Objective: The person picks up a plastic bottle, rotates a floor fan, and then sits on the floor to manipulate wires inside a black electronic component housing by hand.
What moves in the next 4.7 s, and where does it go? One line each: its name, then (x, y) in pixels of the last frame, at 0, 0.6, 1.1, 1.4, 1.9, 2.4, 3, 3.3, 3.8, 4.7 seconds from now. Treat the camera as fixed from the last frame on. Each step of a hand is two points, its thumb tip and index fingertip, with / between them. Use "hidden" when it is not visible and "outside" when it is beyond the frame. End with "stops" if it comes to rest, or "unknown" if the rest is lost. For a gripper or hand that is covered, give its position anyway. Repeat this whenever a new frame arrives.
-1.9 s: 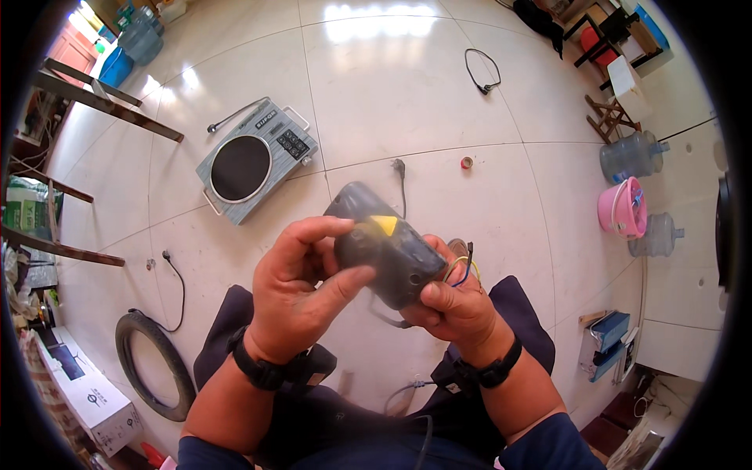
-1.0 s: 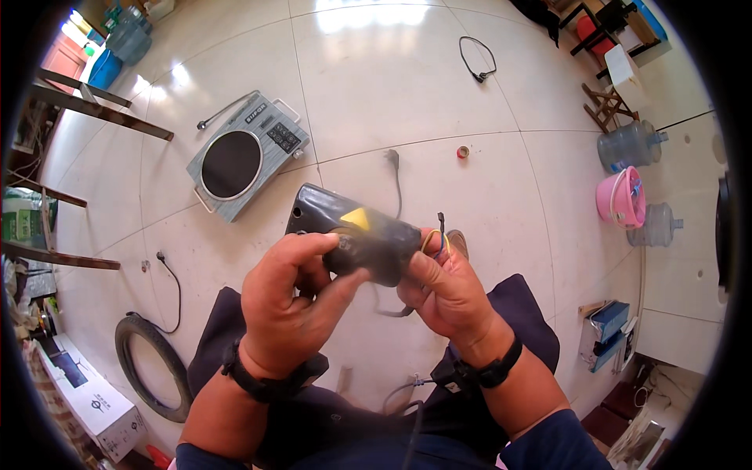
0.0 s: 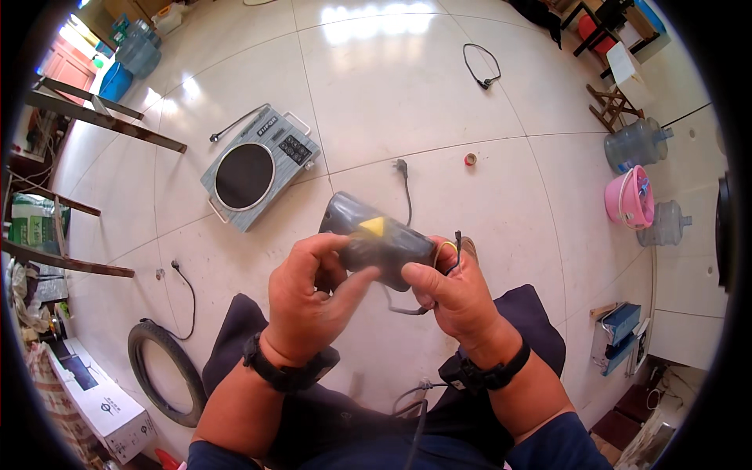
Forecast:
black electrical housing with wires: (376, 240) (380, 224) (385, 223) (377, 226) (362, 242) (366, 240) (369, 237) (371, 241) (374, 247) (384, 250)
left hand: (368, 273)/(343, 239) (362, 267)/(344, 233) (365, 267)/(351, 236) (359, 260)/(355, 234) (346, 261)/(360, 221) (356, 263)/(373, 226) (357, 262)/(364, 207) (356, 261)/(370, 225) (358, 269)/(371, 234) (360, 270)/(382, 240)
right hand: (409, 270)/(398, 251) (393, 290)/(416, 256) (394, 288)/(420, 253) (393, 289)/(417, 259) (388, 330)/(406, 292) (391, 325)/(419, 287) (422, 270)/(434, 247) (423, 268)/(417, 248) (419, 274)/(402, 244) (415, 270)/(405, 241)

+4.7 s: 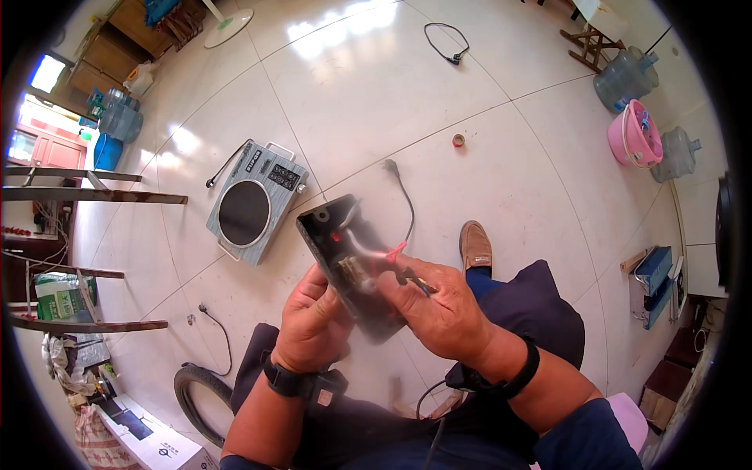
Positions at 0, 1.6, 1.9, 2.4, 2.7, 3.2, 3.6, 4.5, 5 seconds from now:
black electrical housing with wires: (353, 268) (377, 256) (378, 254) (387, 246) (387, 244) (383, 247) (363, 256) (316, 271) (325, 275)
left hand: (333, 291)/(354, 256) (360, 293)/(347, 258) (367, 297)/(350, 269) (342, 265)/(384, 287) (357, 279)/(371, 280) (368, 293)/(348, 271) (326, 271)/(360, 252) (308, 303)/(315, 233) (329, 316)/(316, 236)
right hand: (380, 284)/(375, 253) (410, 243)/(386, 277) (417, 239)/(388, 275) (426, 236)/(398, 263) (427, 233)/(395, 261) (420, 239)/(393, 264) (402, 258)/(380, 250) (385, 301)/(384, 276) (395, 309)/(409, 298)

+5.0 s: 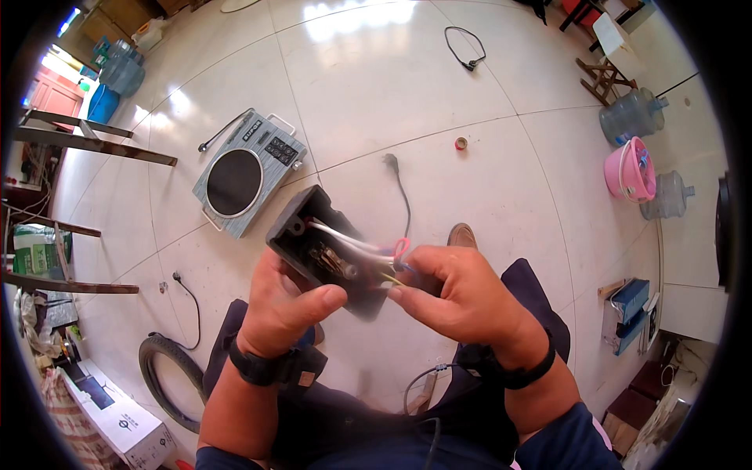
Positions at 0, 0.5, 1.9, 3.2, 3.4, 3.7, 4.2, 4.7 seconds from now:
black electrical housing with wires: (331, 251) (337, 254) (338, 251) (417, 231) (427, 230) (433, 226) (458, 192) (463, 185)
left hand: (340, 295)/(323, 210) (358, 300)/(337, 214) (319, 266)/(335, 208) (400, 297)/(407, 288) (401, 302)/(406, 290) (378, 293)/(386, 286) (412, 293)/(412, 278) (383, 264)/(389, 262)
right hand: (399, 296)/(412, 286) (390, 285)/(399, 276) (399, 233)/(380, 246) (437, 204)/(402, 198) (453, 200)/(399, 202) (467, 190)/(400, 196) (497, 157)/(416, 159) (499, 147)/(418, 151)

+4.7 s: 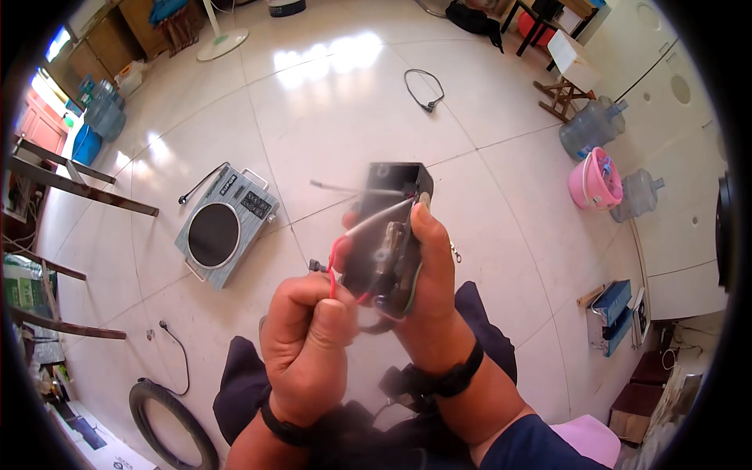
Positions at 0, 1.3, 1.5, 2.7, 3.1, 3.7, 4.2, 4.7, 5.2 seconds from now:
black electrical housing with wires: (392, 239) (403, 258) (393, 263) (375, 273) (381, 266) (376, 265) (387, 260) (413, 241) (427, 230)
left hand: (330, 305)/(338, 303) (400, 346)/(395, 330) (393, 347)/(389, 335) (392, 357)/(370, 342) (394, 352)/(370, 338) (390, 350)/(361, 346) (376, 342)/(338, 338) (363, 337)/(340, 317) (365, 312)/(354, 293)
right hand: (424, 202)/(360, 212) (439, 234)/(365, 221) (428, 251)/(361, 229) (384, 268)/(355, 232) (389, 252)/(361, 228) (389, 240)/(360, 233) (396, 242)/(375, 219) (425, 221)/(400, 214) (458, 197)/(411, 206)

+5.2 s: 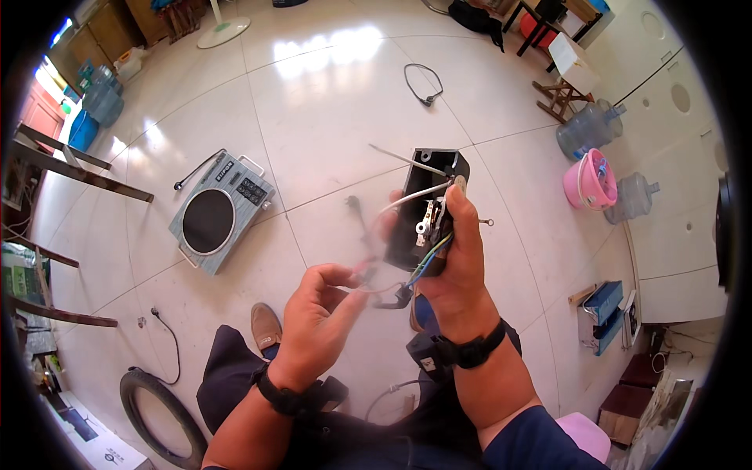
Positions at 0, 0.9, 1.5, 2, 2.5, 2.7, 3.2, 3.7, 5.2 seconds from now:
black electrical housing with wires: (425, 214) (409, 223) (404, 224) (403, 228) (403, 229) (403, 226) (405, 228) (407, 228) (397, 231)
left hand: (361, 296)/(351, 276) (301, 266)/(309, 260) (285, 263)/(294, 258) (280, 265)/(289, 262) (278, 263)/(287, 259) (286, 260)/(292, 255) (292, 259)/(294, 252) (288, 260)/(292, 257) (310, 278)/(302, 274)
right hand: (458, 182)/(410, 190) (437, 198)/(392, 202) (434, 196)/(390, 202) (445, 186)/(389, 194) (443, 188)/(385, 199) (443, 187)/(386, 199) (447, 187)/(389, 199) (447, 185)/(387, 197) (438, 190)/(381, 201)

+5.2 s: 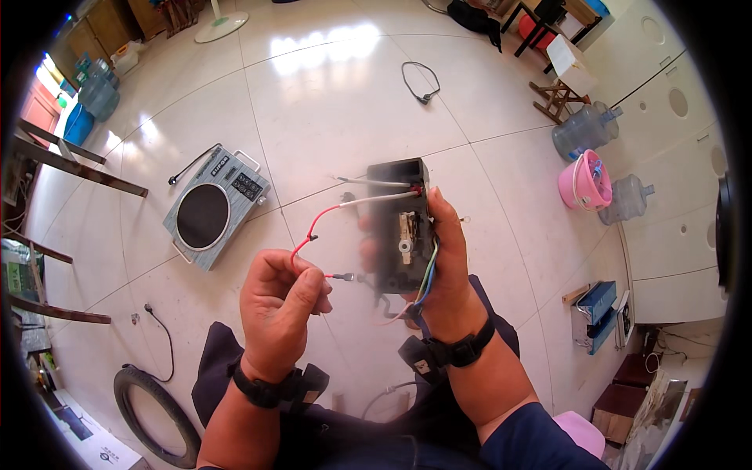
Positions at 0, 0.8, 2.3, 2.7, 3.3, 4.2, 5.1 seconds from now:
black electrical housing with wires: (399, 226) (396, 227) (392, 228) (400, 224) (408, 220) (413, 214) (378, 216)
left hand: (311, 272)/(303, 268) (304, 262)/(290, 240) (310, 267)/(306, 248) (336, 275)/(331, 255) (323, 269)/(323, 253) (355, 291)/(350, 270) (348, 283)/(352, 277)
right hand: (440, 186)/(384, 195) (433, 188)/(381, 199) (429, 190)/(376, 202) (440, 185)/(379, 196) (450, 181)/(391, 195) (455, 181)/(402, 190) (383, 224)/(372, 187)

